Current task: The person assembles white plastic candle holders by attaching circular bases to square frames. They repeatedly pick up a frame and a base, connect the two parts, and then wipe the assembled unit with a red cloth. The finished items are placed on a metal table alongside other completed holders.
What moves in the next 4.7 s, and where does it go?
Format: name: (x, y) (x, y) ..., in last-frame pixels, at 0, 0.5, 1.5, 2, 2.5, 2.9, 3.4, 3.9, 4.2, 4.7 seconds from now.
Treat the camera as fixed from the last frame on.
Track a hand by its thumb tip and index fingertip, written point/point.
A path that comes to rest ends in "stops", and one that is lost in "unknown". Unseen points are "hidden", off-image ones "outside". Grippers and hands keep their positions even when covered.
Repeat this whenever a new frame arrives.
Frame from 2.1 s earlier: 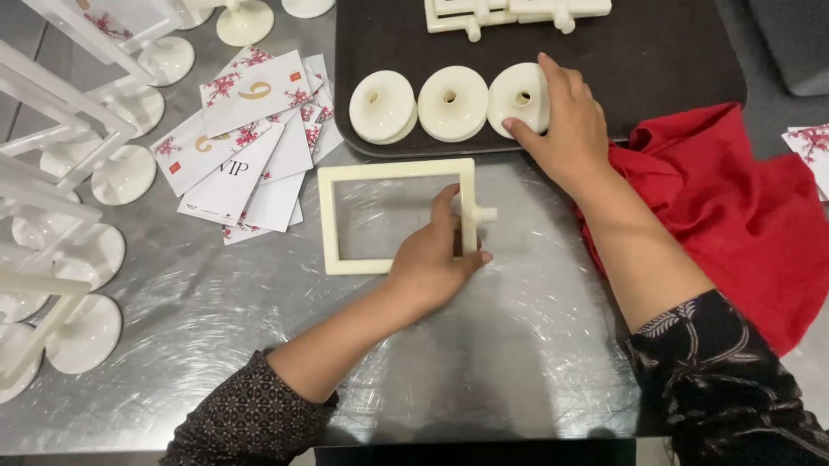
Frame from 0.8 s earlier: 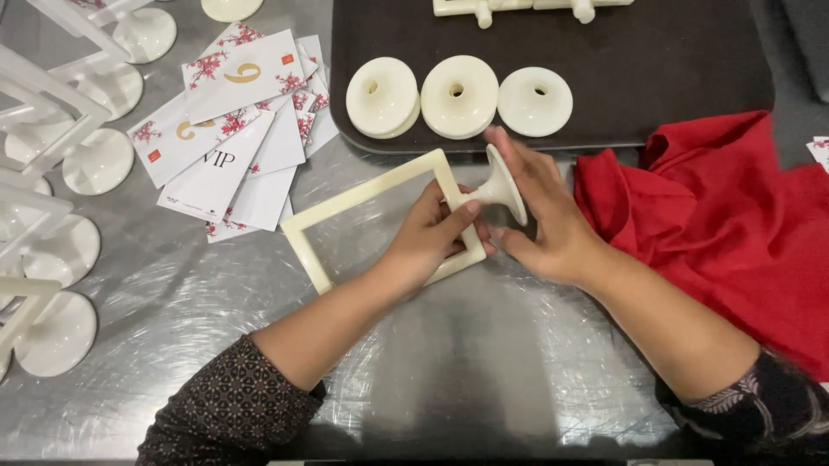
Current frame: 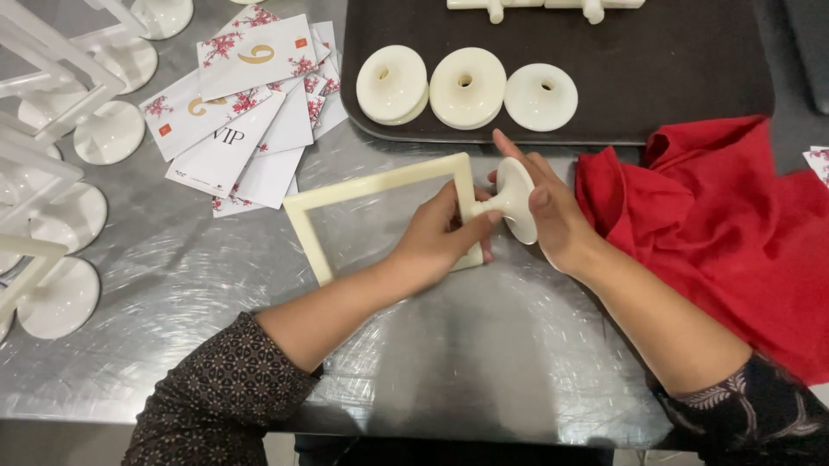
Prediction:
cream rectangular frame: (383, 229) (392, 221) (399, 213) (395, 222) (392, 226) (386, 231) (383, 232) (380, 252) (384, 228) (394, 251)
cream round base: (513, 201) (512, 205) (518, 211) (504, 221) (504, 223) (503, 217) (502, 222) (513, 242) (496, 230) (508, 250)
left hand: (497, 213)/(491, 203) (492, 221)/(488, 195) (484, 235)/(479, 208) (480, 227)/(491, 188) (488, 227)/(500, 183) (490, 238)/(487, 216) (490, 241)/(492, 218) (495, 260)/(482, 244) (489, 250)/(488, 228) (500, 259)/(498, 236)
right hand: (542, 193)/(498, 138) (533, 215)/(498, 154) (550, 223)/(505, 168) (508, 248)/(494, 153) (528, 235)/(490, 159) (491, 267)/(492, 161) (491, 267)/(494, 156) (517, 246)/(473, 196) (475, 281)/(486, 165) (493, 277)/(483, 205)

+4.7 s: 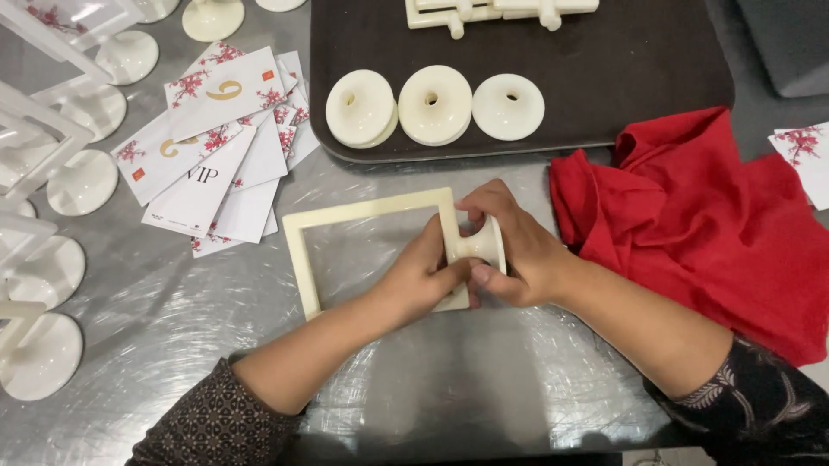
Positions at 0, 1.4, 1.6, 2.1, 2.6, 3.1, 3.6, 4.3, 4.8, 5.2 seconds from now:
cream rectangular frame: (376, 259) (365, 254) stops
cream round base: (487, 246) (471, 243) stops
stacked pair of white frames: (547, 5) outside outside outside outside stops
left hand: (480, 256)/(477, 234) (463, 259)/(451, 250) (456, 260)/(448, 249) stops
right hand: (475, 275)/(459, 205) (520, 17)/outside outside outside (522, 37)/(533, 15) (549, 18)/(556, 6) outside outside outside outside

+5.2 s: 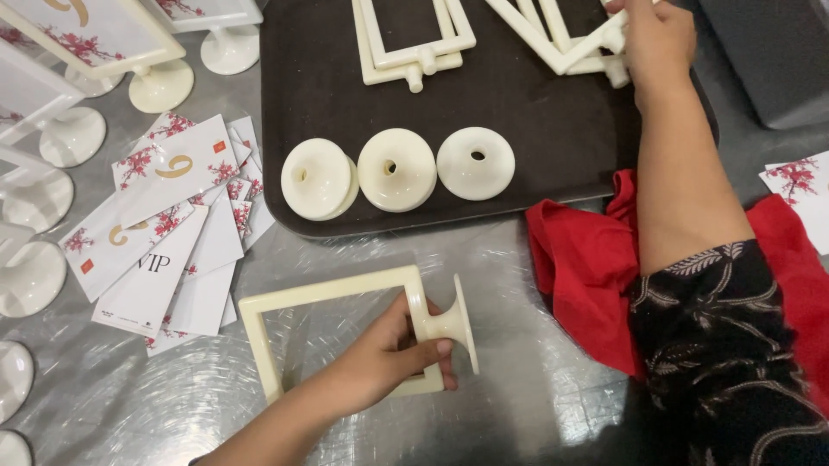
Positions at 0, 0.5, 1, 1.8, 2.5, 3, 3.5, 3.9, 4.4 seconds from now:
cream rectangular frame: (339, 338) (337, 334) (340, 334) (359, 315) (376, 293) (358, 297) (322, 299) (325, 303) (326, 292)
cream round base: (459, 324) (456, 320) (459, 325) (460, 378) (472, 348) (458, 353) (434, 325) (436, 324) (438, 331)
white rectangular frame: (557, 16) (535, 17) (531, 83) (417, 182) (555, 104) (634, 59) (618, 118) stops
left hand: (447, 343)/(438, 326) (445, 340)/(437, 325) (449, 347)/(447, 316) (433, 394)/(436, 329) (444, 364)/(448, 295) (430, 365)/(428, 291) (406, 343)/(394, 276) (420, 334)/(397, 308) (401, 317)/(420, 279)
right hand: outside/(618, 24) outside/(595, 2) (582, 50)/(564, 70) (505, 188)/(480, 210) unknown

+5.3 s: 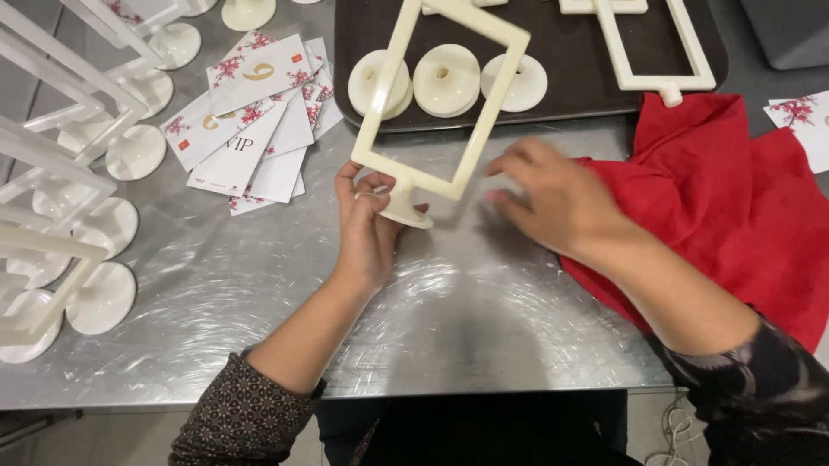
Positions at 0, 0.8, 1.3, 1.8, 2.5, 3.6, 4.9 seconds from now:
cream rectangular frame: (440, 93) (527, 244) (486, 190) (511, 200) (438, 114) (324, 193) (104, 234)
cream round base: (403, 210) (414, 250) (371, 241) (417, 238) (399, 227) (459, 212) (223, 268)
red cloth: (712, 207) (698, 254) (655, 227) (595, 249) (628, 236) (601, 271) (571, 258)
left hand: (386, 199)/(364, 159) (422, 247)/(412, 237) (382, 240)/(365, 232) (425, 241)/(411, 223) (384, 211)/(365, 217) (441, 225)/(454, 194) (232, 272)/(179, 252)
right hand: (496, 198)/(493, 174) (631, 148)/(620, 149) (592, 136)/(544, 180) (419, 226)/(410, 200) (562, 117)/(512, 108) (481, 209)/(460, 207) (435, 289)/(422, 279)

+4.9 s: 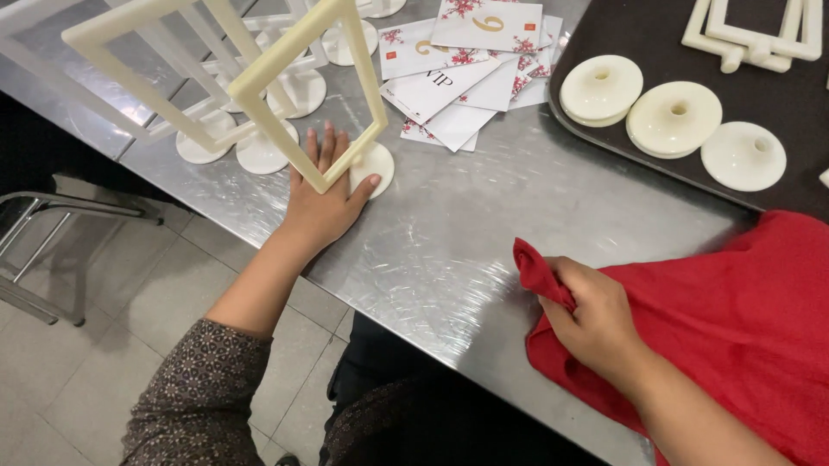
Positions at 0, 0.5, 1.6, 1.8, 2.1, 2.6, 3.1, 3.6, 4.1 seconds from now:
cream rectangular frame: (311, 91) (316, 48) stops
cream round base: (367, 170) (353, 119) stops
red cloth: (712, 337) (698, 332) (688, 329) (694, 333) (706, 336) outside outside stops
off-white rectangular frame: (168, 65) (168, 65) (168, 65) (184, 79) (146, 112) (342, 89) (710, 142) (630, 211) (596, 225)
white round base: (266, 146) (266, 146) (266, 146) (270, 150) (244, 184) (443, 221) (647, 281) (676, 308) (669, 299)
left hand: (378, 176)/(344, 137) (411, 259)/(366, 192) (208, 145)/(153, 145) (199, 132)/(156, 127) (172, 174)/(169, 164) (350, 195)/(357, 185) (645, 198)/(642, 206) (676, 369)/(739, 269) (668, 325)/(721, 258)
right hand: (543, 289)/(535, 273) (539, 293)/(534, 274) (537, 293)/(530, 273) (537, 295)/(528, 274) (544, 287)/(539, 265) (729, 257)/(706, 259) (743, 265)/(702, 232) (791, 264)/(679, 235) (717, 278)/(691, 241)

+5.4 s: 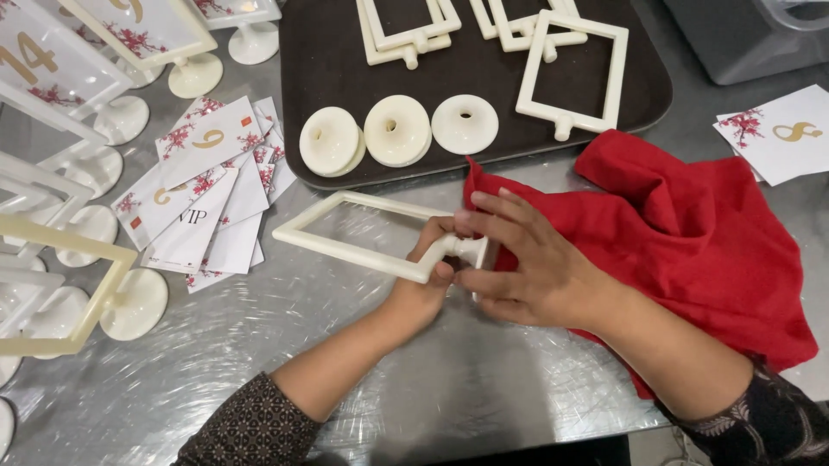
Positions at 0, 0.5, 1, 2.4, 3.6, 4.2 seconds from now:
white rectangular frame: (573, 71) (573, 71) (573, 71) (541, 92) (372, 189) (382, 189)
off-white rectangular frame: (369, 236) (380, 266) (343, 239) (324, 272) stops
white round base: (474, 254) (496, 250) (512, 227) (613, 141) (528, 228) (528, 224)
left hand: (440, 261)/(466, 225) (495, 301)/(468, 231) (439, 231)/(447, 215) (403, 258)/(479, 280) (422, 256)/(431, 189) (450, 243)/(470, 220)
right hand: (469, 295)/(456, 278) (491, 260)/(483, 209) (485, 273)/(494, 221) (572, 155)/(593, 107) (492, 253)/(520, 188) (481, 266)/(532, 162)

